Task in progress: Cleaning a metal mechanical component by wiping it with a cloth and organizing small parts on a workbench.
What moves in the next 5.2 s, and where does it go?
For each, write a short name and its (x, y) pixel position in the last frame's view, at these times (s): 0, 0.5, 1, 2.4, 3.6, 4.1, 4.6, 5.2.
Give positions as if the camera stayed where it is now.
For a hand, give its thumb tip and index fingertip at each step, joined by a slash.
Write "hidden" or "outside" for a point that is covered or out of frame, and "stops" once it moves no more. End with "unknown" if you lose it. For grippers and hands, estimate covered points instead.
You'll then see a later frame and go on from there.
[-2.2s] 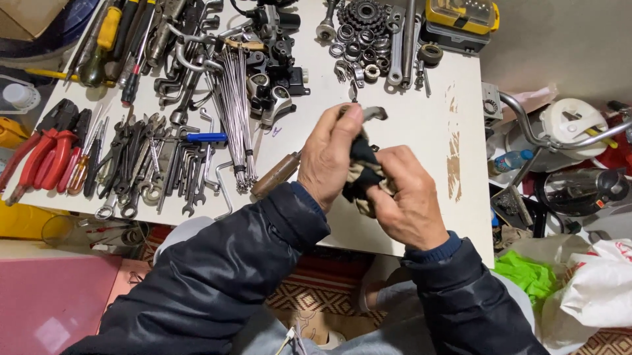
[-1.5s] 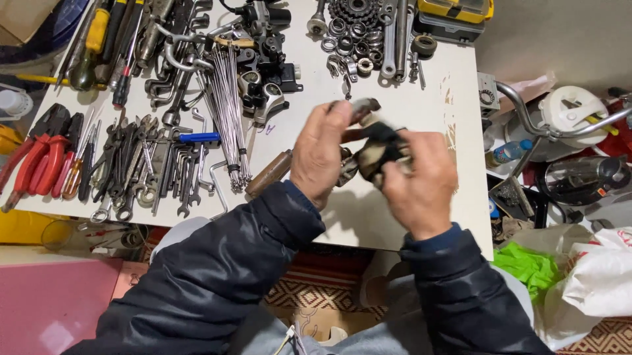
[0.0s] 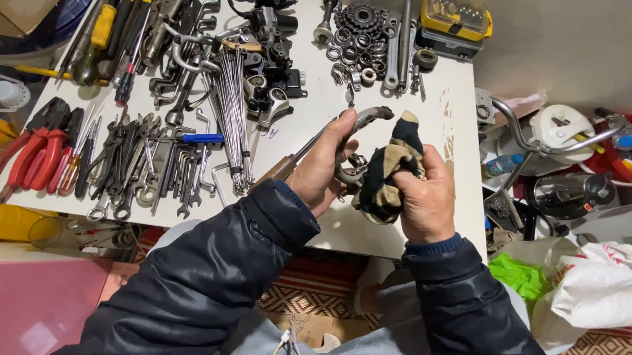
curved metal brake caliper: (348, 148) (348, 152) (360, 148) (365, 135) (342, 150) (361, 133) (361, 143) (360, 161)
black and beige cloth: (389, 173) (419, 156) (380, 164) (370, 184) (391, 172) (361, 183) (379, 180) (423, 156)
left hand: (350, 104)/(353, 116) (347, 111)/(369, 118) (371, 123)/(389, 135) (369, 124)/(373, 114) (342, 114)/(357, 113) (363, 125)/(369, 113) (368, 124)/(379, 108) (358, 131)/(371, 129)
right hand: (390, 174)/(398, 150) (442, 151)/(444, 139) (381, 170)/(385, 151) (370, 206)/(363, 184) (379, 180)/(390, 158) (359, 199)/(358, 195) (360, 195)/(367, 177) (422, 159)/(425, 150)

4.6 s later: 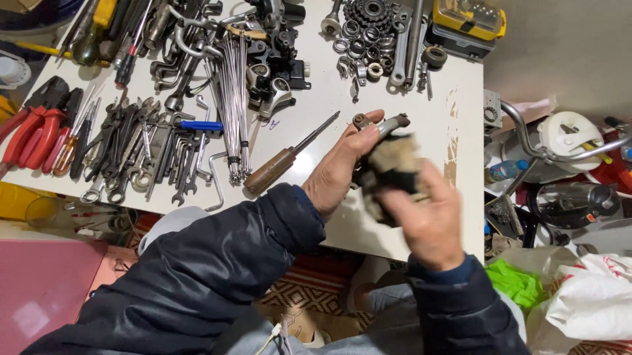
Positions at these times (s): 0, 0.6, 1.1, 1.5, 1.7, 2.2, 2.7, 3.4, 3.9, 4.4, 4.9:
curved metal brake caliper: (375, 136) (371, 156) (380, 154) (379, 150) (385, 149) (391, 166) (381, 169) (381, 171) (382, 172) (392, 161) (364, 170)
black and beige cloth: (391, 176) (440, 154) (416, 150) (416, 146) (424, 144) (432, 158) (418, 153) (386, 170) (419, 160) (427, 166) (395, 161)
left hand: (386, 117)/(395, 102) (373, 124)/(385, 123) (397, 137)/(406, 159) (391, 136)/(396, 163) (405, 149)/(401, 167) (371, 191)/(387, 185) (365, 192)/(374, 188) (364, 193)/(359, 203) (371, 197)/(363, 202) (381, 188)/(382, 172) (371, 184)/(374, 159)
right hand: (371, 190)/(378, 172) (438, 156)/(443, 148) (394, 166)/(409, 145) (398, 165)/(406, 147) (396, 164)/(406, 135) (409, 167)/(416, 150) (400, 171)/(403, 160) (375, 182)/(378, 186) (396, 172)/(402, 149) (408, 161)/(421, 158) (391, 171)/(383, 164)

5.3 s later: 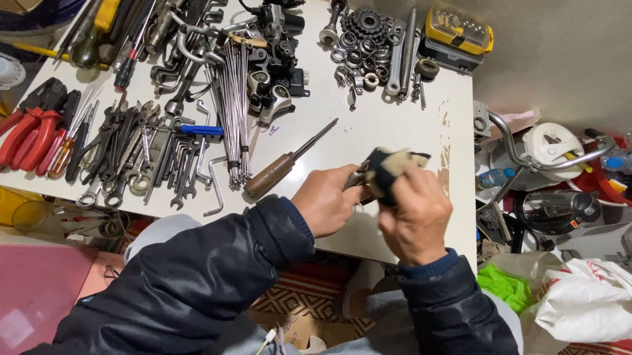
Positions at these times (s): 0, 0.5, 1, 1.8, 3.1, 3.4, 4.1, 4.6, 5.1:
curved metal brake caliper: (359, 177) (372, 157) (360, 176) (377, 150) (365, 176) (375, 174) (366, 179) (362, 197) (363, 192)
black and beige cloth: (390, 173) (406, 182) (397, 169) (423, 185) (402, 180) (415, 196) (427, 183) (395, 194) (395, 201)
left hand: (364, 189)/(360, 170) (364, 171)/(364, 180) (366, 188)/(365, 197) (364, 155)/(367, 162) (365, 184)/(362, 190) (370, 178)/(366, 186) (345, 135)/(351, 153) (361, 157)/(359, 180) (359, 157)/(359, 183)
right hand: (382, 184)/(380, 178) (384, 183)/(392, 183) (388, 180)/(395, 184) (400, 194)/(411, 194) (380, 179)/(389, 173) (394, 191)/(406, 184) (440, 155)/(431, 177) (379, 193)/(381, 182) (376, 213)/(381, 198)

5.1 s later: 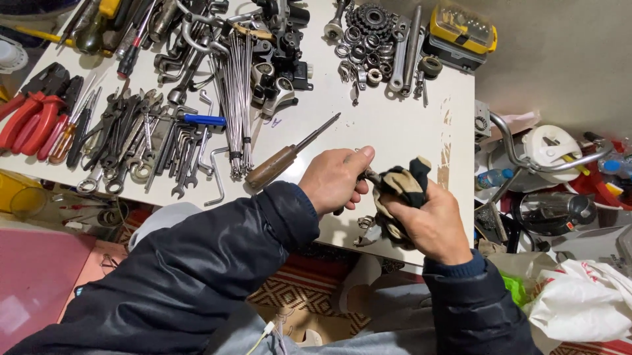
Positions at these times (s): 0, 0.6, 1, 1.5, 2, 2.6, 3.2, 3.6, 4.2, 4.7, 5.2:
curved metal brake caliper: (369, 187) (372, 194) (370, 213) (377, 233) (378, 204) (380, 172) (377, 164) (374, 168) (368, 175) (375, 169) (360, 163)
black and beige cloth: (401, 197) (396, 195) (388, 197) (410, 198) (412, 190) (414, 194) (409, 198) (406, 186) (397, 190) (412, 183) (400, 178)
left hand: (366, 152)/(365, 178) (371, 161)/(366, 188) (374, 168)/(365, 199) (389, 172)/(381, 198) (383, 156)/(381, 183) (354, 130)/(364, 151) (340, 122)/(357, 141) (377, 147)/(375, 166) (387, 164)/(386, 170) (373, 146)/(368, 173) (369, 141)/(369, 169)
right hand: (382, 208)/(387, 194) (375, 196)/(383, 194) (372, 194)/(373, 192) (388, 209)/(394, 194) (392, 190)/(401, 174) (410, 172)/(408, 178) (409, 165)/(403, 177) (388, 197)/(393, 195) (374, 191)/(383, 184) (390, 185)/(402, 162) (378, 179)/(392, 167)

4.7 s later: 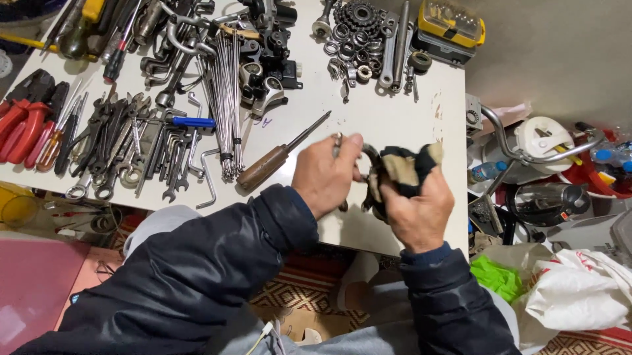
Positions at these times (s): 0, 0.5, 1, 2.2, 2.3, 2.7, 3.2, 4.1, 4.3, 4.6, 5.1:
curved metal brake caliper: (365, 163) (349, 158) (349, 156) (356, 154) (362, 154) (361, 154) (346, 193) (346, 167) (343, 162) (345, 161) (333, 150)
black and beige cloth: (403, 176) (390, 171) (380, 174) (377, 188) (380, 192) (400, 189) (408, 180) (441, 166) (389, 182) (373, 163) (373, 158)
left hand: (362, 139)/(359, 167) (358, 135)/(359, 163) (363, 139)/(362, 161) (365, 140)/(369, 148) (360, 137)/(366, 149) (349, 133)/(360, 128) (368, 143)/(372, 163) (356, 129)/(373, 142) (348, 111)/(363, 128) (348, 109)/(364, 131) (332, 98)/(351, 122)
right hand: (381, 179)/(392, 155) (369, 173)/(382, 161) (368, 168)/(373, 165) (363, 193)/(369, 177) (364, 194)/(371, 181) (389, 183)/(398, 172) (387, 186)/(396, 169) (459, 160)/(461, 140) (394, 184)/(404, 172) (380, 174)/(400, 157) (390, 156)/(397, 149)

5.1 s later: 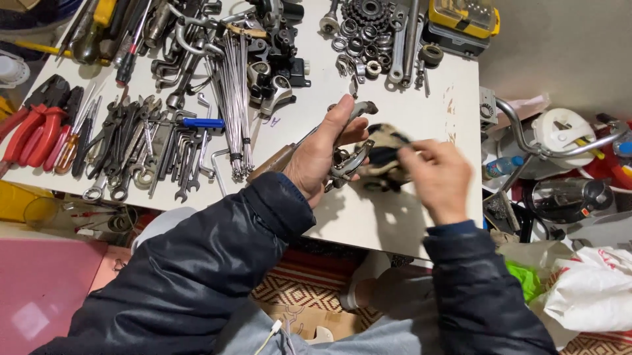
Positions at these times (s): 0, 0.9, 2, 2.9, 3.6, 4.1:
curved metal brake caliper: (346, 148) (349, 144) (362, 132) (360, 134) (358, 134) (373, 135)
black and beige cloth: (385, 156) (404, 151) (364, 189) (376, 178) (358, 199) (373, 212)
left hand: (345, 96)/(363, 120) (344, 80)/(383, 114) (375, 111)/(383, 118) (365, 110)/(376, 119) (358, 111)/(372, 121) (379, 126)/(384, 114)
right hand: (403, 154)/(410, 146) (411, 169)/(424, 160) (365, 170)/(356, 160) (380, 160)/(373, 148) (360, 177)/(353, 166) (370, 182)/(358, 171)

